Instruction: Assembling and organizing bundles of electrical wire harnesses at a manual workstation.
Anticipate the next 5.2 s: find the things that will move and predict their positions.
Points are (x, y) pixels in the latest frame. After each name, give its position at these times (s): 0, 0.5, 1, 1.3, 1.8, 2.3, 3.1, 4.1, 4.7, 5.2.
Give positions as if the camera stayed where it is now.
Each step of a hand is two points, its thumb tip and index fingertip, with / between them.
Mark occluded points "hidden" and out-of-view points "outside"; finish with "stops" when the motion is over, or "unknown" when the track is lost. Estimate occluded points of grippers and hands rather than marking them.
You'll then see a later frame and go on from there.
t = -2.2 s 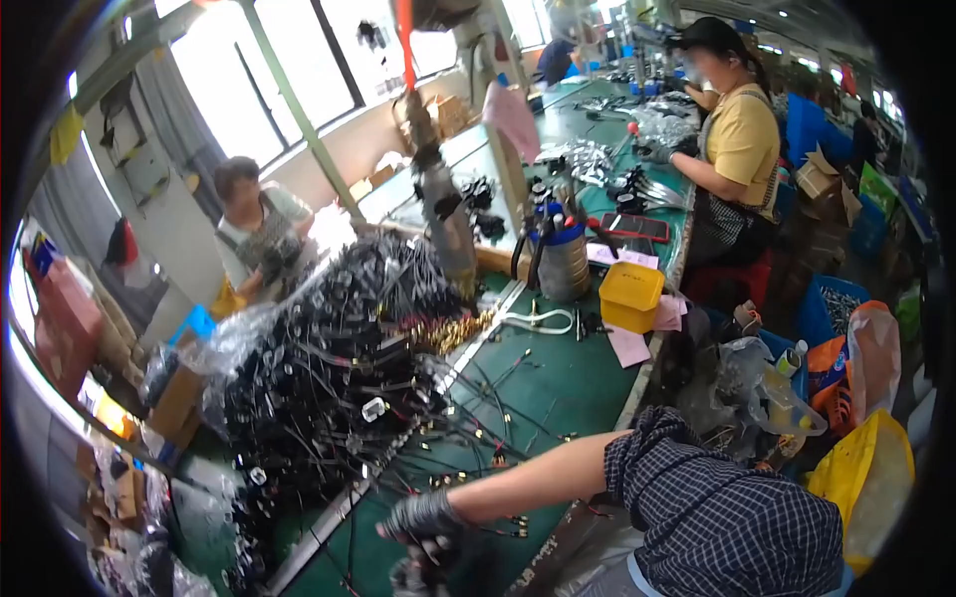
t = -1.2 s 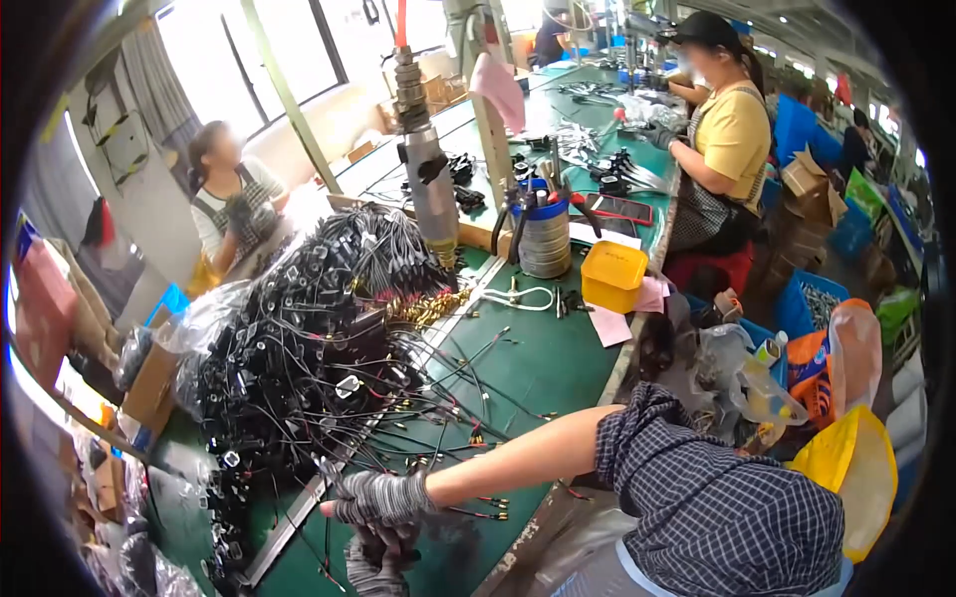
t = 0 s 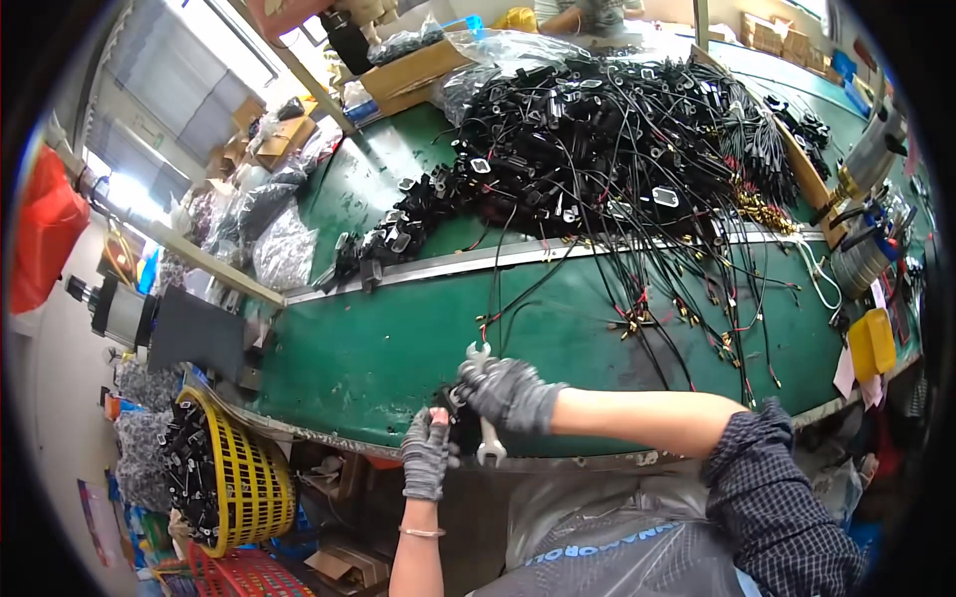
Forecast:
silver open-ended wrench: (484, 406) (733, 307) (630, 278) (690, 331) (696, 322) (676, 303) (700, 313) (703, 331) (634, 280) (677, 264)
black plastic housing with cable: (454, 415) (570, 350) (609, 376) (593, 364) (598, 372) (613, 374) (604, 374) (616, 369) (658, 389) (625, 368)
left hand: (442, 407)/(444, 415) (561, 375)/(552, 347) (579, 389)/(583, 368) (588, 391)/(579, 358) (591, 394)/(580, 360) (593, 396)/(583, 364) (585, 401)/(572, 358) (609, 394)/(589, 347) (611, 388)/(622, 362) (605, 393)/(591, 349)
right hand: (464, 391)/(466, 380) (666, 309)/(634, 323) (609, 257)/(616, 315) (629, 282)/(630, 342) (627, 308)/(623, 361) (620, 306)/(620, 353) (617, 319)/(622, 349) (640, 270)/(641, 334) (628, 266)/(633, 313) (643, 269)/(639, 324)

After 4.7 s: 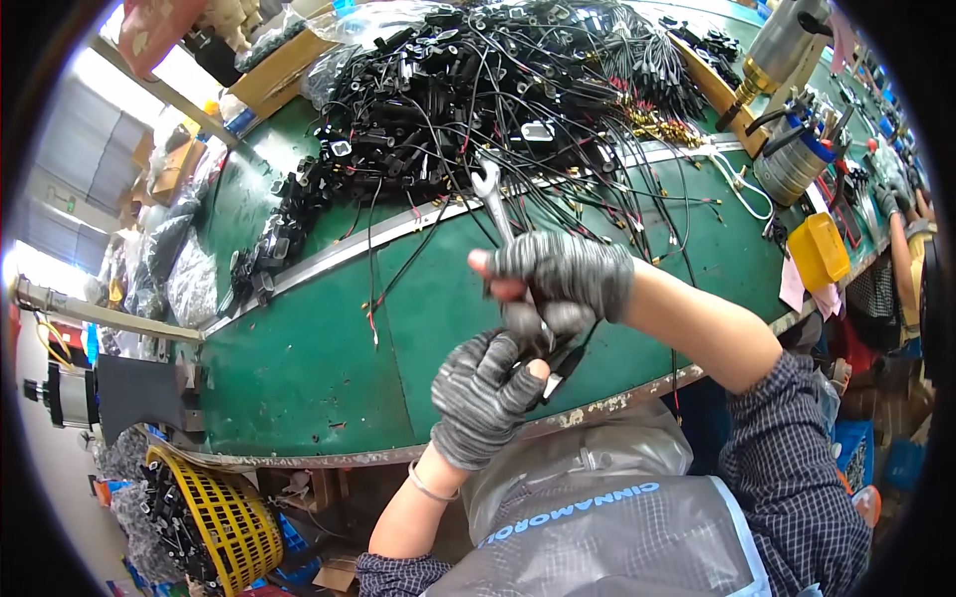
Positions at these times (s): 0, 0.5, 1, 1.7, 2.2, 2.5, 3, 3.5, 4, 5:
silver open-ended wrench: (508, 239) (550, 210) (568, 332) (628, 268) (655, 167) (608, 291) (583, 262) (701, 177) (778, 267) (778, 267)
black plastic housing with cable: (547, 363) (498, 348) (488, 347) (495, 322) (507, 313) (493, 330) (481, 326) (524, 298) (456, 46) hidden
bundle of black cables with gold terminals: (654, 70) (654, 70) (654, 70) (654, 70) (654, 70) (654, 70) (654, 70) (654, 70) (654, 70) (649, 101)
left hand: (510, 361)/(509, 333) (506, 367)/(478, 323) (505, 361)/(481, 315) (513, 340)/(491, 290) (505, 342)/(472, 292) (514, 353)/(491, 304) (509, 346)/(483, 297) (521, 332)/(508, 279) (497, 114)/(460, 65) (496, 132)/(477, 103)
right hand: (489, 227)/(509, 276) (492, 228)/(510, 291) (485, 327)/(499, 326) (534, 253)/(520, 290) (603, 154)/(587, 217) (502, 293)/(543, 317) (491, 246)/(505, 292) (652, 194)/(671, 238) (686, 94)/(698, 100) (639, 51)/(646, 47)

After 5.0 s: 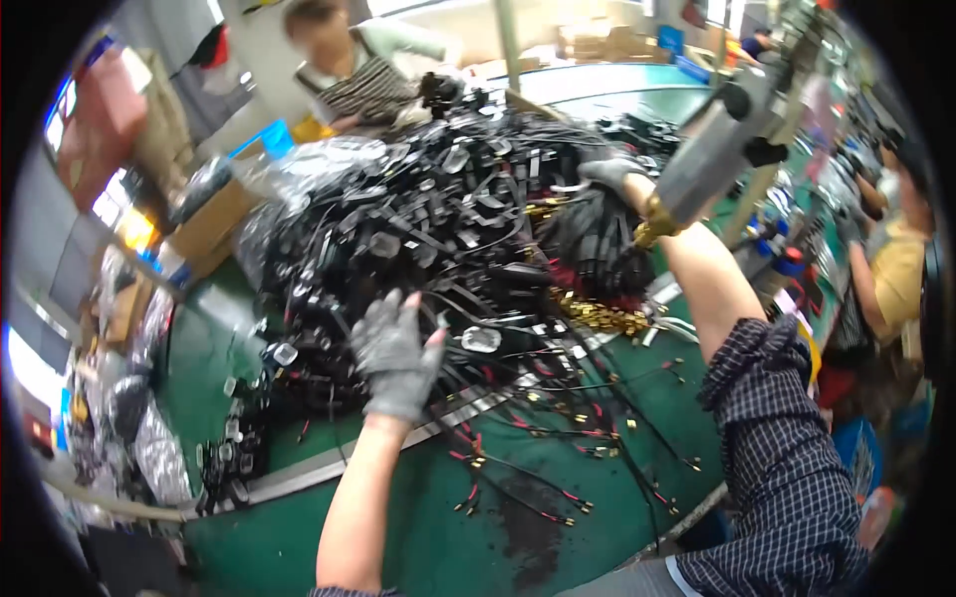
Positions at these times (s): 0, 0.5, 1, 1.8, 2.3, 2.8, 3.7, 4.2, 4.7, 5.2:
bundle of black cables with gold terminals: (595, 239) (562, 228) (163, 398) (515, 522) (462, 497) stops
bundle of black cables with gold terminals: (571, 170) (571, 170) (571, 170) (469, 112) (518, 518) (506, 521) (511, 538) stops
black-handled scissors: hidden hidden hidden hidden hidden hidden (639, 494) (585, 514) (575, 517) (568, 517)
white tie strip: hidden hidden (586, 188) (574, 407) (542, 558) (531, 560) (546, 556) (503, 556) (498, 565) (498, 565)
white tie strip: hidden hidden hidden (499, 535) (463, 513) stops
left hand: (441, 331)/(416, 298) (573, 222)/(586, 219) (67, 320)/(84, 294) (439, 545)/(396, 528) (471, 534)/(454, 508) (490, 558)/(495, 528) (525, 548)/(525, 538) (517, 553)/(509, 548) (497, 571)/(499, 566) (497, 567)/(497, 561)
right hand: (580, 183)/(586, 172) (676, 224)/(664, 195) (647, 298)/(647, 278) (488, 207)/(491, 182) (621, 498)/(620, 501) (721, 418)/(723, 412) (664, 507)/(659, 466) (618, 501)/(608, 467) (609, 495)/(594, 466) (610, 505)/(601, 475)

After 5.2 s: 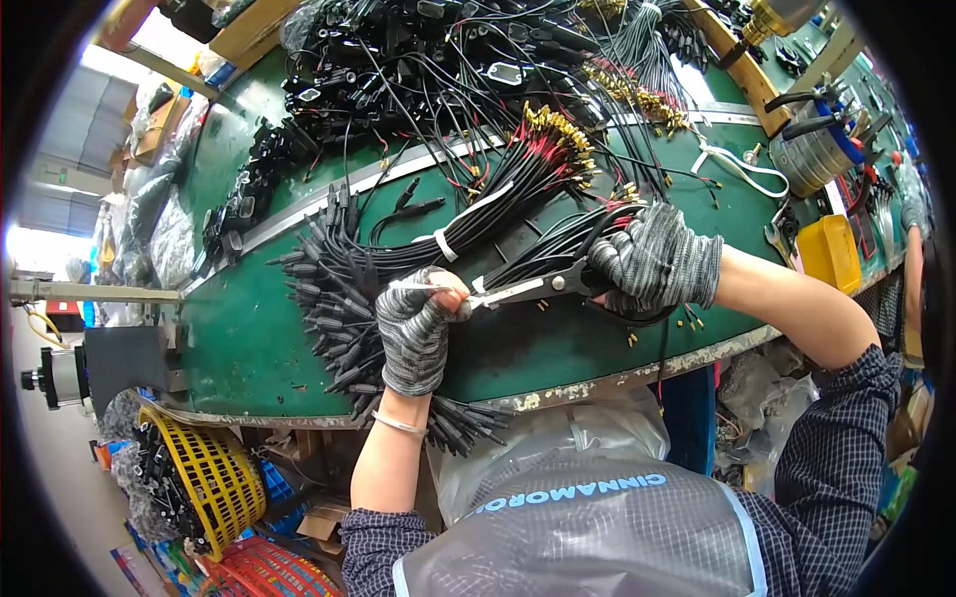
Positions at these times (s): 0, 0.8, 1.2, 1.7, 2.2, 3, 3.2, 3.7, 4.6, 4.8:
bundle of black cables with gold terminals: (445, 242) (453, 234) (442, 243) (391, 265) (387, 262) (401, 268) (394, 272) stops
bundle of black cables with gold terminals: (490, 287) (490, 287) (490, 287) (490, 287) (490, 287) (490, 287) (477, 323) (451, 343) stops
black-handled scissors: (560, 282) (581, 165) (554, 198) (562, 180) (621, 186) (709, 202) stops
white tie strip: (460, 297) (496, 335) (496, 335) (496, 335) (496, 335) (496, 335) (465, 350) (537, 165) (383, 287) (646, 526)
white tie strip: (445, 242) (490, 207) (439, 224) (478, 218) (461, 240) (432, 277) (419, 266) (363, 238) (365, 239) (492, 218)
left hand: (457, 294)/(462, 297) (465, 220)/(454, 211) (435, 207)/(429, 207) (459, 193)/(455, 191) (461, 195)/(463, 190) (425, 267)/(418, 246) (404, 248)/(399, 225) (358, 213)/(354, 213) (388, 286)/(374, 268) (504, 312)/(499, 263)
right hand: (612, 299)/(610, 257) (604, 208)/(608, 167) (584, 214)/(591, 174) (580, 189)/(565, 176) (535, 242)/(536, 218) (535, 330)/(503, 319) (502, 319)/(481, 310) (558, 193)/(539, 190) (385, 288)/(385, 270) (473, 286)/(483, 262)

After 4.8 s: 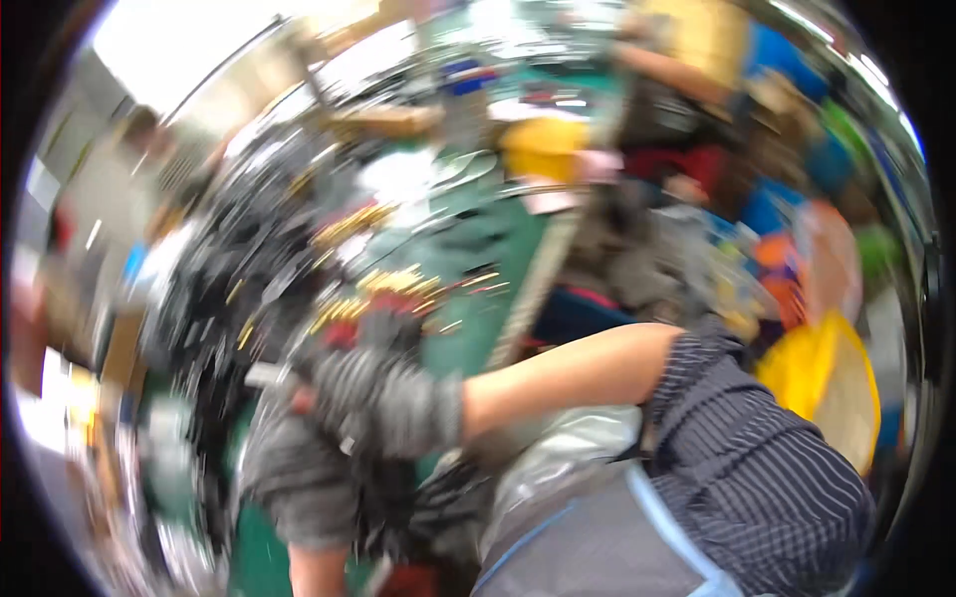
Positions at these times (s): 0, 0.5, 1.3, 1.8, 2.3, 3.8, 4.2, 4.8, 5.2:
bundle of black cables with gold terminals: (290, 452) (290, 452) (290, 452) (307, 465) (310, 430) (334, 357) (326, 361) stops
bundle of black cables with gold terminals: (348, 463) (348, 463) (348, 463) (377, 485) (379, 452) (362, 390) (348, 405) stops
white tie strip: (475, 436) (871, 279) hidden hidden hidden hidden hidden hidden hidden
white tie strip: (269, 376) (857, 288) hidden hidden hidden hidden hidden hidden hidden
black plastic housing: hidden hidden hidden hidden (188, 559) (188, 559) (188, 559) (202, 531) (228, 582)
black plastic housing: hidden hidden hidden hidden (214, 532) (214, 532) (214, 532) (236, 529) (259, 528)
left hand: (327, 415)/(310, 396) (493, 401)/(512, 369) outside (543, 568)/(539, 569) (518, 571)/(515, 573) outside (221, 561)/(213, 566) (232, 510)/(228, 516) (251, 527)/(240, 529)
right hand: (296, 414)/(299, 402) (863, 298)/(858, 291) (445, 545)/(405, 536) (349, 451)/(308, 436) (345, 442)/(318, 427) (388, 367)/(358, 350) (382, 373)/(351, 358) (387, 374)/(355, 358) (394, 358)/(361, 346)

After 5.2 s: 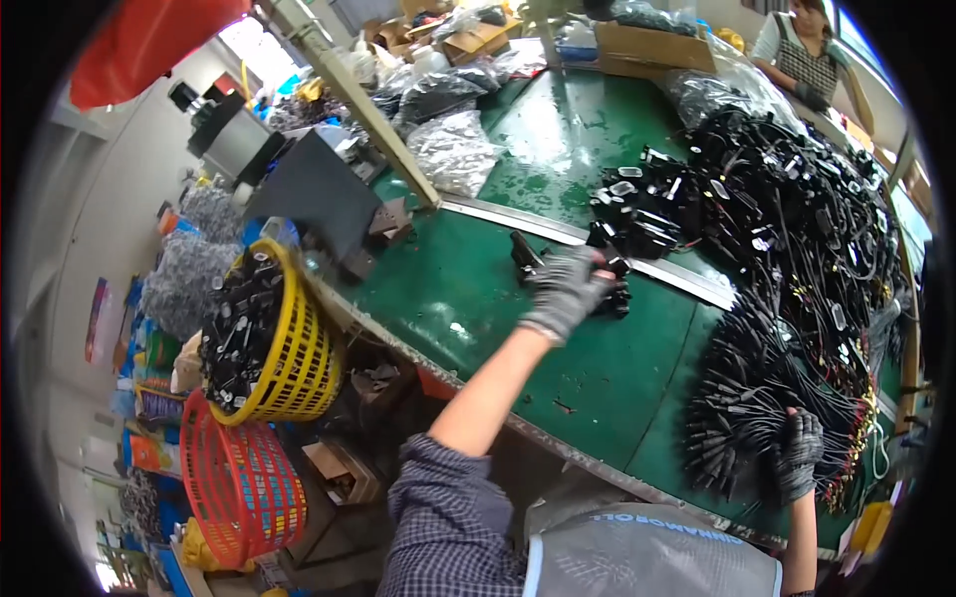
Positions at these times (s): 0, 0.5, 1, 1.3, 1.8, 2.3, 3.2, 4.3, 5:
bundle of black cables with gold terminals: (769, 425) (769, 425) (769, 425) (769, 425) (772, 423) (794, 414) (774, 407) stops
black plastic housing: (532, 261) (545, 256) (663, 401) (682, 414) (684, 417) (679, 412) (707, 403) (737, 431) (699, 392)
single black cable: hidden (728, 483) (751, 485) (785, 482) (770, 415) (852, 333) (763, 378) (726, 410) (691, 365)
left hand: (591, 271)/(582, 254) (526, 267)/(535, 250) (598, 380)/(592, 357) (610, 405)/(619, 388) (606, 403)/(619, 391) (608, 402)/(619, 388) (652, 401)/(656, 383) (686, 417)/(687, 405) (667, 380)/(662, 367)
right hand: (779, 435)/(792, 406) (738, 498)/(747, 468) (747, 488)/(750, 473) (785, 502)/(792, 487) (724, 464)/(729, 443) (857, 309)/(867, 294) (758, 397)/(770, 384) (745, 418)/(748, 401) (687, 380)/(691, 357)

